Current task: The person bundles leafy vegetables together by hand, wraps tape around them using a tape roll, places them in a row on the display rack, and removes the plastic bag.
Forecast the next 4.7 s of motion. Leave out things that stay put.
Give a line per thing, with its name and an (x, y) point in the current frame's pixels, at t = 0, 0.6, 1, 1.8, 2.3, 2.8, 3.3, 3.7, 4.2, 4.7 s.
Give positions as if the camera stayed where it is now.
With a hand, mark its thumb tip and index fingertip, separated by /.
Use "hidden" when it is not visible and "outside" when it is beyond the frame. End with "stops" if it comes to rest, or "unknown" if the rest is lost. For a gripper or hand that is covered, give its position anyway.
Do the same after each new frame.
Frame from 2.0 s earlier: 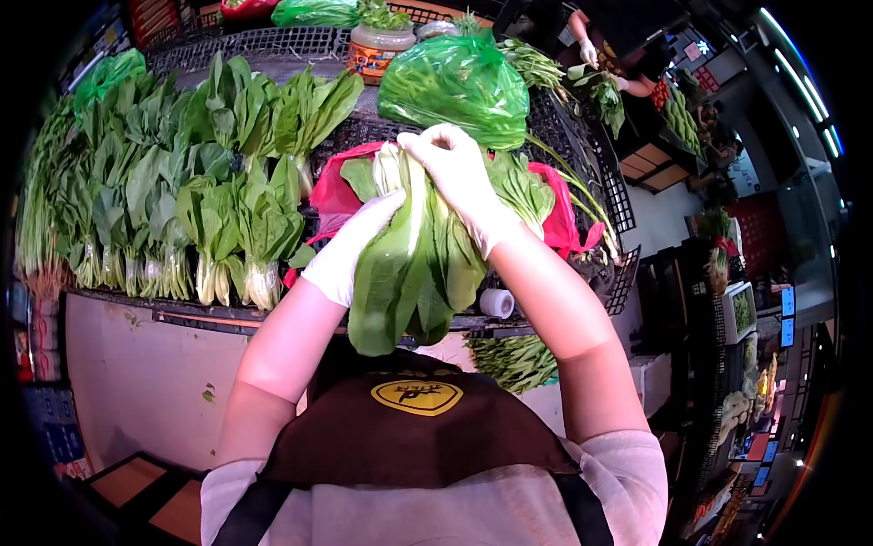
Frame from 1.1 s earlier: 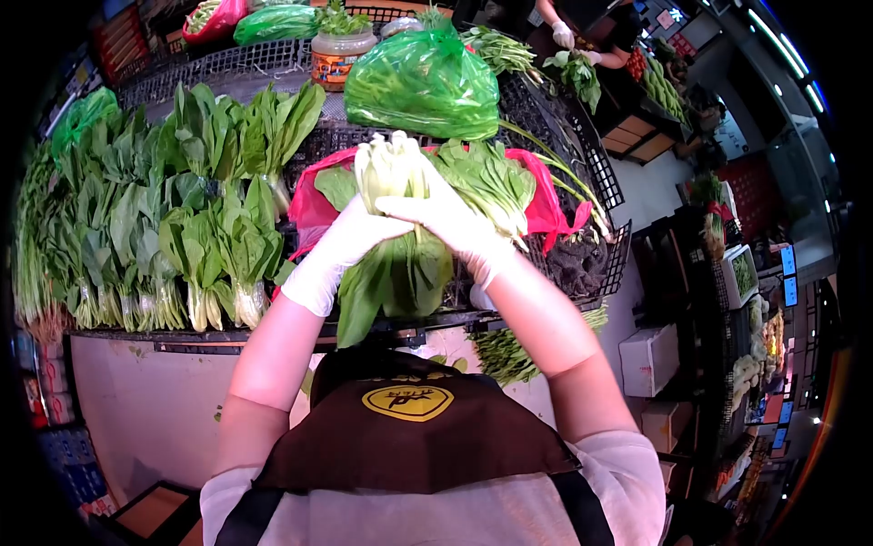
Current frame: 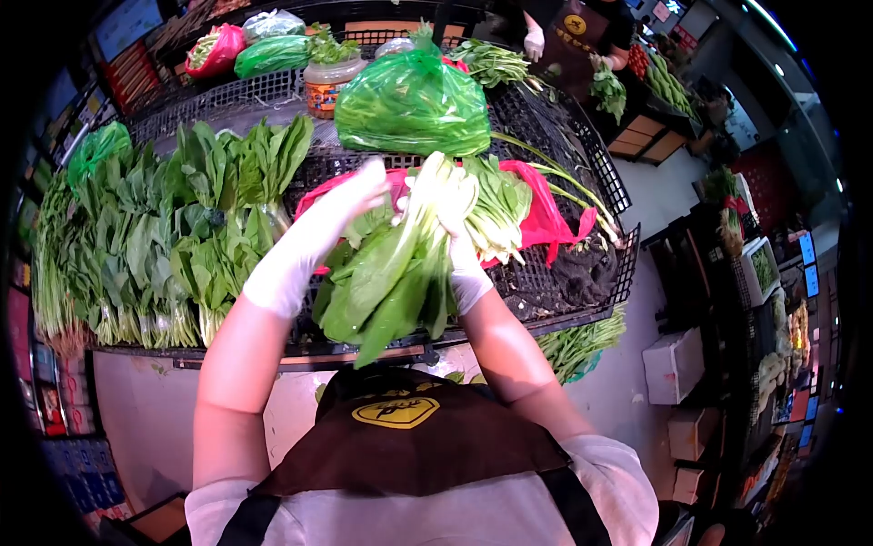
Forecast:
bunch of bok choy: (406, 259) (372, 253) (318, 271) (318, 256) (372, 243) (351, 236) (365, 264) (331, 263) (354, 228) (386, 239)
left hand: (379, 178)/(378, 180) (388, 257)/(382, 233) (285, 258)/(323, 227) (313, 267)/(340, 225) (380, 287)/(377, 220) (384, 289)/(378, 253) (361, 279)/(367, 227) (323, 278)/(334, 223) (360, 242)/(364, 202) (376, 213)/(397, 205)
right hand: (433, 209)/(409, 193) (378, 194)/(365, 178) (476, 193)/(472, 174) (627, 117)/(623, 106) (385, 142)/(358, 136) (325, 262)/(331, 154) (369, 194)/(376, 152) (507, 247)/(514, 226) (632, 146)/(616, 141) (395, 167)/(393, 159)

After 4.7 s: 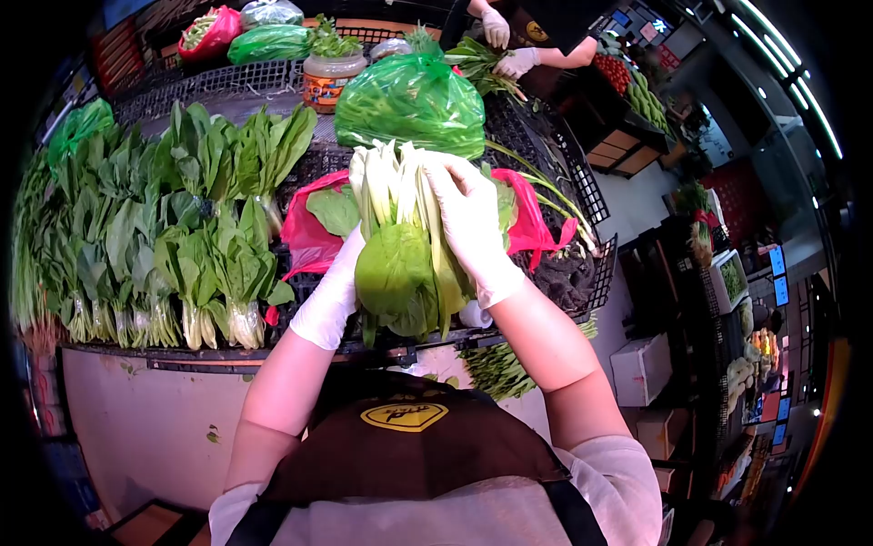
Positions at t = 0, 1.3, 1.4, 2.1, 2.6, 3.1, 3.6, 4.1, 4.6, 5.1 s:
bunch of bok choy: (404, 239) (412, 234) (414, 237) (368, 246) (353, 226) (308, 258) (339, 264) (375, 257) (414, 235) (379, 252)
roll of clear tape: (476, 314) (476, 314) (476, 314) (476, 314) (476, 313) (477, 312) (467, 313) (492, 264) (451, 227) (479, 236)
left hand: (394, 212)/(411, 205) (411, 231)/(414, 211) (405, 224)/(409, 212) (347, 241)/(368, 214) (355, 234)/(360, 204) (271, 233)/(305, 201) (315, 257)/(334, 215) (362, 274)/(390, 227) (407, 255)/(429, 204) (354, 252)/(403, 199)
right hand: (426, 168)/(419, 159) (445, 160)/(426, 143) (444, 160)/(425, 143) (369, 224)/(387, 154) (334, 298)/(373, 176) (491, 298)/(491, 286) (475, 312)/(475, 303) (517, 279)/(526, 229) (476, 243)/(474, 186) (477, 232)/(479, 216)

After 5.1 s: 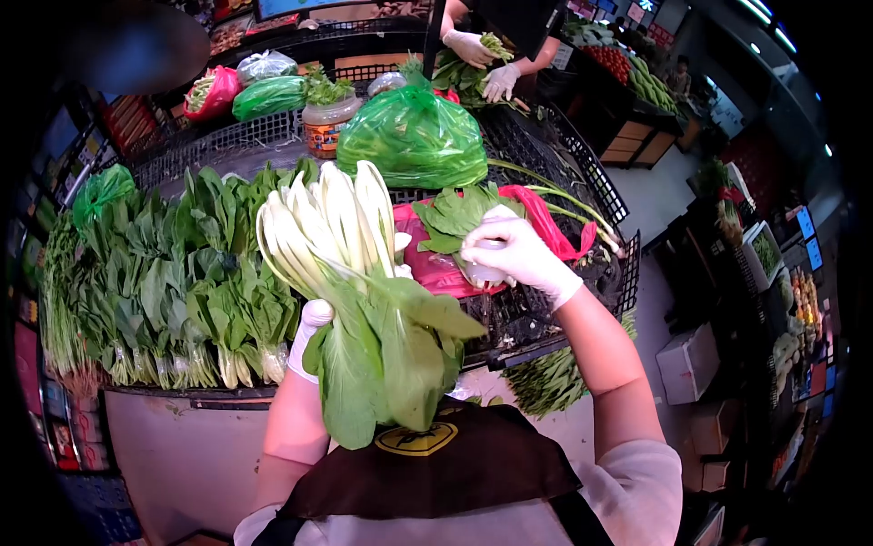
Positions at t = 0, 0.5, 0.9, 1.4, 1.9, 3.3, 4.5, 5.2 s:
bunch of bok choy: (362, 293) (390, 250) (376, 258) (367, 267) (327, 265) (429, 313) (413, 287) (376, 299)
roll of clear tape: (484, 259) (435, 238) (397, 256) (456, 257) (414, 302) hidden hidden (458, 280)
left hand: (329, 299)/(385, 241) (415, 267)/(407, 219) (385, 260)/(383, 230) (371, 276)/(378, 240) (345, 269)/(334, 263) (444, 345)/(423, 263) (409, 270)/(407, 212) (386, 304)/(393, 239)
right hand: (470, 258)/(471, 242) (417, 260)/(418, 247) (388, 290)/(361, 216) (447, 289)/(433, 246) (415, 314)/(398, 272) (416, 261)/(404, 224) (410, 248)/(409, 201) (440, 305)/(427, 255)

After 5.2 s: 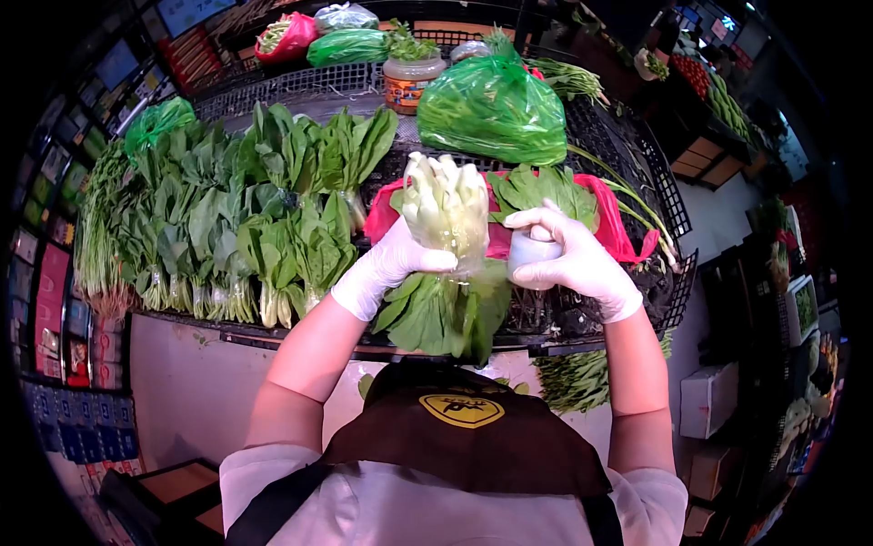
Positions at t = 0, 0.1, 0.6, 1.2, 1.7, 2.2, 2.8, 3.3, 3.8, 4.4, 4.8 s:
bunch of bok choy: (447, 259) (462, 269) (484, 322) (251, 300) (342, 158) (380, 164) (399, 159) stops
bunch of bok choy: (426, 205) (426, 205) (426, 205) (426, 205) (426, 205) (426, 205) (426, 205) (552, 228) (539, 267) (434, 216) (485, 244)
roll of clear tape: (533, 257) (528, 245) (533, 208) (557, 316) stops
red plastic bag: (498, 235) (498, 235) (498, 235) (473, 209) (507, 195) (542, 208) (545, 225) (544, 233) stops
left hand: (462, 266)/(476, 202) (469, 293)/(493, 217) (485, 356)/(524, 285) (282, 328)/(248, 266) (366, 204)/(387, 190) (384, 200)/(388, 198) (461, 248)/(457, 208) (470, 265)/(502, 206) (518, 283)/(523, 262) (424, 154)/(448, 160) (498, 223)/(493, 192)
right hand: (514, 278)/(508, 225) (504, 257)/(508, 207) (508, 221)/(523, 197) (422, 283)/(426, 225) (540, 216)/(533, 212) (522, 256)/(538, 244) (483, 290)/(488, 275) (524, 282)/(539, 276) (569, 256)/(574, 226) (641, 133)/(636, 121) (472, 173)/(480, 164)

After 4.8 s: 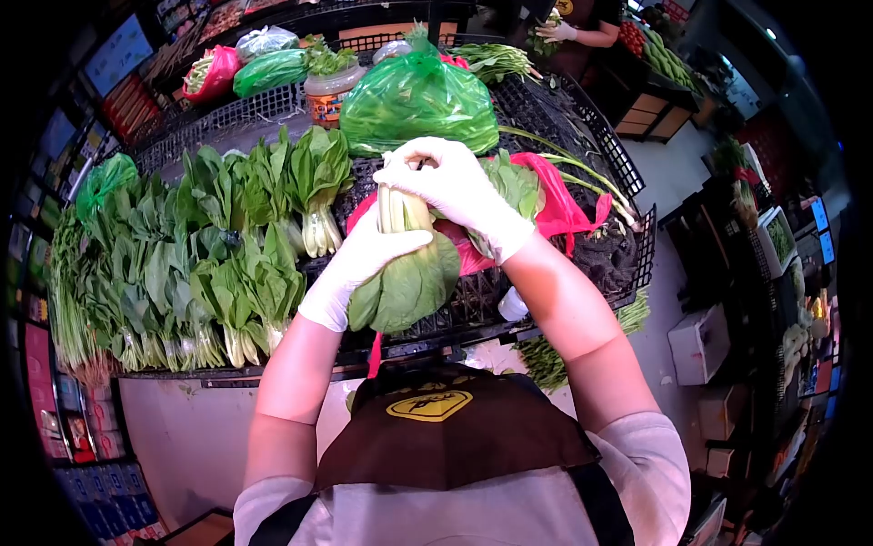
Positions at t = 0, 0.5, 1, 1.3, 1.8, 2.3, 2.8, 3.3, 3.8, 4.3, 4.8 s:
bunch of bok choy: (405, 253) (401, 253) (372, 243) (375, 234) (397, 237) (370, 234) (396, 256) (370, 266) (345, 244) (374, 177) (381, 214)
left hand: (422, 226)/(416, 193) (434, 266)/(418, 212) (382, 238)/(376, 215) (397, 240)/(389, 208) (419, 262)/(405, 215) (398, 257)/(385, 217) (422, 271)/(404, 229) (376, 262)/(366, 229) (346, 232)/(335, 203) (383, 179)/(370, 150) (377, 185)/(376, 171)
right hand: (383, 181)/(394, 169) (378, 208)/(400, 166) (485, 234)/(510, 221) (523, 160)/(530, 151) (430, 187)/(439, 171) (412, 153)/(418, 153) (384, 176)/(370, 183) (464, 209)/(481, 183) (535, 157)/(538, 146) (502, 77)/(495, 77) (367, 146)/(381, 138)

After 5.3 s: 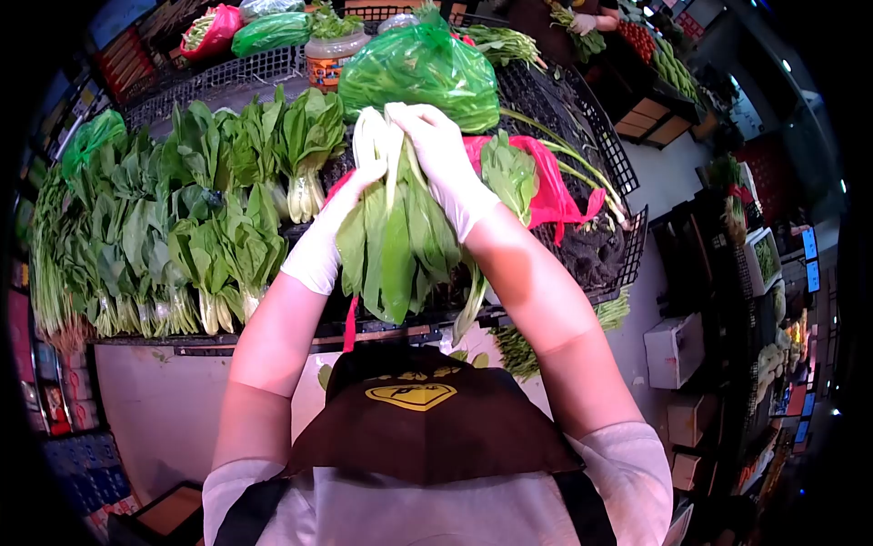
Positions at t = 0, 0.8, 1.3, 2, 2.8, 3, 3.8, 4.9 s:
bunch of bok choy: (396, 212) (257, 239) (281, 255) (424, 224) (430, 229) (418, 202) (433, 240) (379, 228)
left hand: (383, 168)/(406, 165) (222, 222)/(244, 201) (276, 249)/(270, 213) (416, 197)/(421, 188) (419, 201)/(429, 188) (426, 189)/(425, 164) (424, 193)/(422, 180) (342, 200)/(374, 189)
right hand: (392, 109)/(390, 113) (449, 284)/(443, 274) (428, 207)/(433, 207) (420, 169)/(421, 162) (491, 166)/(488, 158) (541, 164)/(534, 148) (418, 167)/(422, 133) (549, 207)/(544, 204)

